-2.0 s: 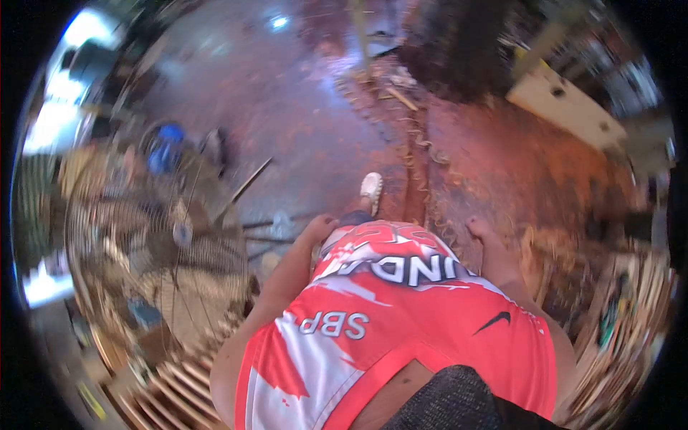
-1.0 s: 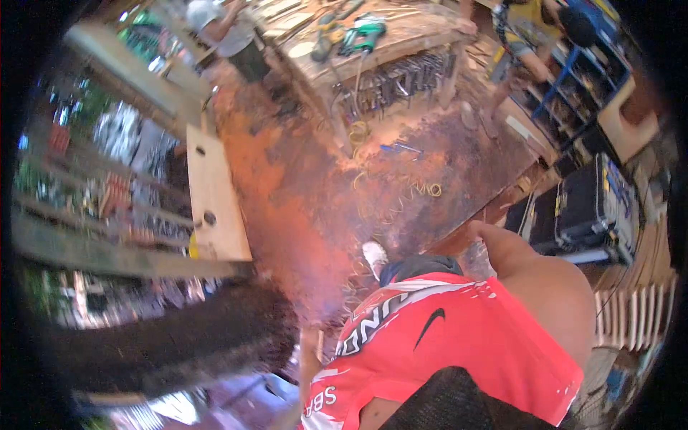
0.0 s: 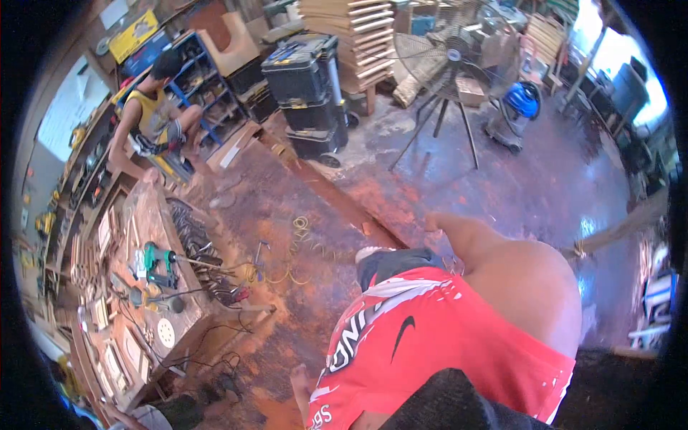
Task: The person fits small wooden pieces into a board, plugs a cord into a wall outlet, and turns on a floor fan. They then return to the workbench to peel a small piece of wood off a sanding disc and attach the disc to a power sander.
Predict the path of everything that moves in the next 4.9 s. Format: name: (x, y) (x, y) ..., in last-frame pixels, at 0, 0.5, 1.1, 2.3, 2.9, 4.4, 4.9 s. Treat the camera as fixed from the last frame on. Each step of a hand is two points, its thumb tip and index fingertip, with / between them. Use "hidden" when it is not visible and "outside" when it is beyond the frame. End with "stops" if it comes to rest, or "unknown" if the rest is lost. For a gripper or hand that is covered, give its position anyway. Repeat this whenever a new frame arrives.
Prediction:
left hand: (304, 363)/(306, 364) (335, 331)/(334, 331) (413, 226)/(406, 227) (478, 166)/(475, 171) (518, 194)/(516, 197) (527, 194)/(525, 198) (518, 195)/(515, 198)
right hand: (422, 226)/(427, 224) (445, 227)/(445, 225) (523, 248)/(524, 249) (524, 122)/(526, 124) (520, 116)/(514, 115) (515, 118)/(511, 118) (509, 101)/(508, 101)

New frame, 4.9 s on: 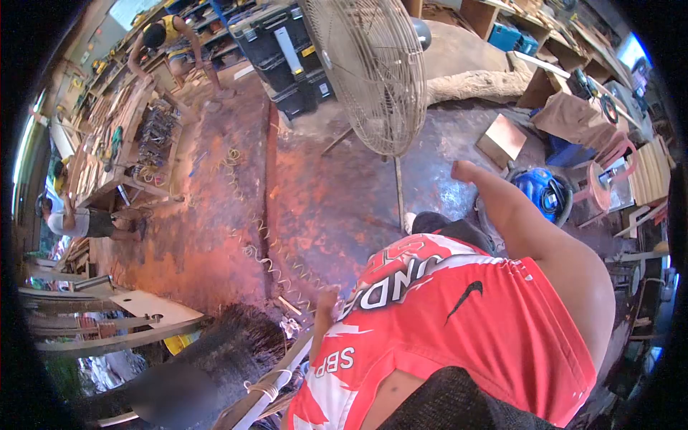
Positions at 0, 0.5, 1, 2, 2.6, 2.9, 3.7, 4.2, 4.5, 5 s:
large metal floor fan: (371, 64) (346, 69) (307, 106) (346, 97) (362, 72) (362, 66) (383, 47) (391, 49) stops
left hand: (337, 286)/(339, 286) (374, 252)/(374, 250) (406, 149)/(387, 146) (406, 137)/(395, 134) (404, 135)/(395, 131) (396, 140)/(389, 138) (400, 141)/(391, 136) (399, 301)/(385, 292) (419, 272)/(405, 266) (456, 257)/(440, 262)
right hand: (454, 172)/(455, 173) (422, 108)/(417, 103) (391, 124)/(386, 122) (409, 125)/(406, 121) (409, 125)/(410, 121) (409, 126)/(410, 122) (411, 128)/(413, 125) (474, 169)/(476, 160) (491, 177)/(491, 173) (479, 153)/(479, 151)

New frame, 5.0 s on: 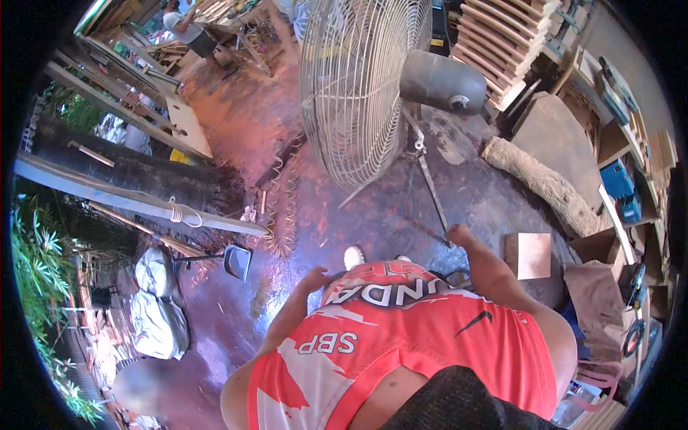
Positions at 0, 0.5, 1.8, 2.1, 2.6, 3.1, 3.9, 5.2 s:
large metal floor fan: (387, 91) (387, 91) (387, 91) (387, 91) (387, 91) (396, 74) (389, 75) (400, 74)
left hand: (333, 275)/(327, 268) (333, 267)/(327, 260) (333, 266)/(329, 260) (332, 263)/(329, 257) (311, 236)/(314, 230) (288, 247)/(287, 241) (298, 243)/(295, 238) (330, 210)/(329, 200)
right hand: (444, 236)/(450, 235) (455, 244)/(456, 243) (448, 240)/(452, 241) (445, 239)/(452, 237) (431, 216)/(439, 217) (427, 176)/(430, 168) (423, 173)/(426, 168) (419, 276)/(420, 278)

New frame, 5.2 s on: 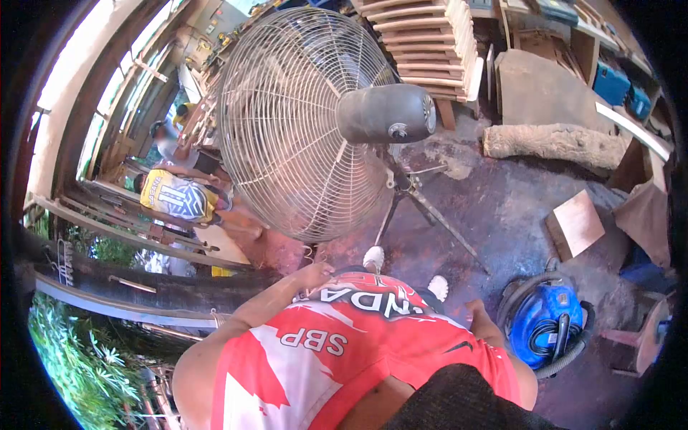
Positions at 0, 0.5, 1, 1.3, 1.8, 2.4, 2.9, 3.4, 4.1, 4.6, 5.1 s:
left hand: (331, 277)/(331, 268) (320, 278)/(319, 270) (281, 278)/(278, 281) (273, 299)/(273, 301) (281, 314)/(283, 315) (290, 289)/(293, 288) (319, 263)/(320, 258) (315, 304)/(316, 299) (289, 314)/(293, 310) (255, 277)/(259, 278) (222, 246)/(224, 248)
right hand: (462, 305)/(464, 307) (485, 256)/(487, 254) (436, 200)/(439, 194) (420, 198)/(424, 192) (411, 199)/(421, 195) (427, 213)/(436, 204) (476, 308)/(490, 303) (435, 234)/(448, 224) (335, 254)/(344, 246) (346, 223)/(348, 221) (233, 175)/(234, 176)

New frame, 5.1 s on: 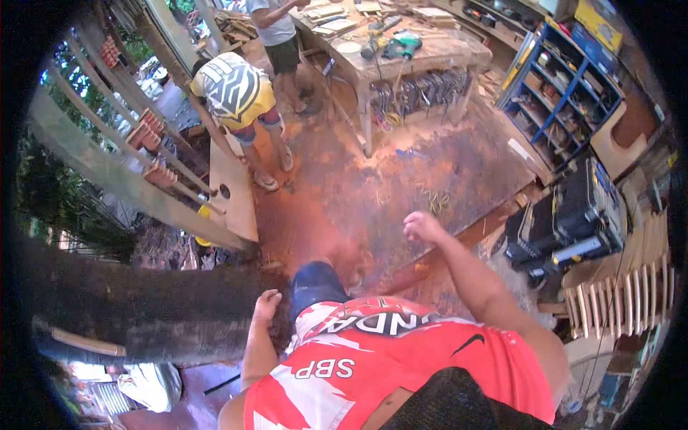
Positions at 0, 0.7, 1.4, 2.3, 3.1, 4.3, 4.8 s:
small wooden piece: hidden hidden (355, 39) hidden (325, 31) stops
left hand: (279, 292)/(276, 288) (302, 118)/(307, 118) (353, 39)/(358, 39) (325, 29)/(324, 29) stops
right hand: (410, 224)/(407, 221) (341, 114)/(341, 115) (357, 39)/(361, 35) (337, 36)/(343, 33) (351, 42)/(353, 39) (351, 48)/(356, 44) (351, 48)/(356, 45)

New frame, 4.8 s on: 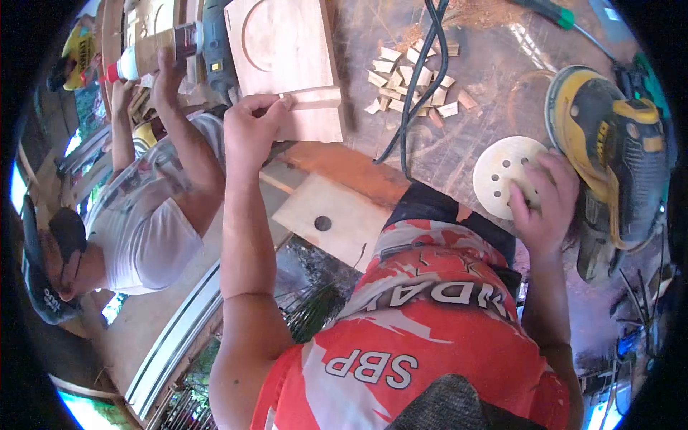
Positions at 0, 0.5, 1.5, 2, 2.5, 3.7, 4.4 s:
round white sanding disc with holes: (512, 177) (512, 177) (498, 152) (502, 152) stops
left hand: (283, 99)/(279, 101) (498, 210)/(504, 208) (493, 201)/(487, 182) (489, 194)/(493, 163) (488, 191)/(491, 151) stops
right hand: (519, 183)/(529, 164) (498, 239)/(509, 227) (511, 197)/(517, 189) (500, 177)/(506, 171) (499, 172)/(507, 167) (494, 169)/(503, 163) (498, 175)/(507, 170)

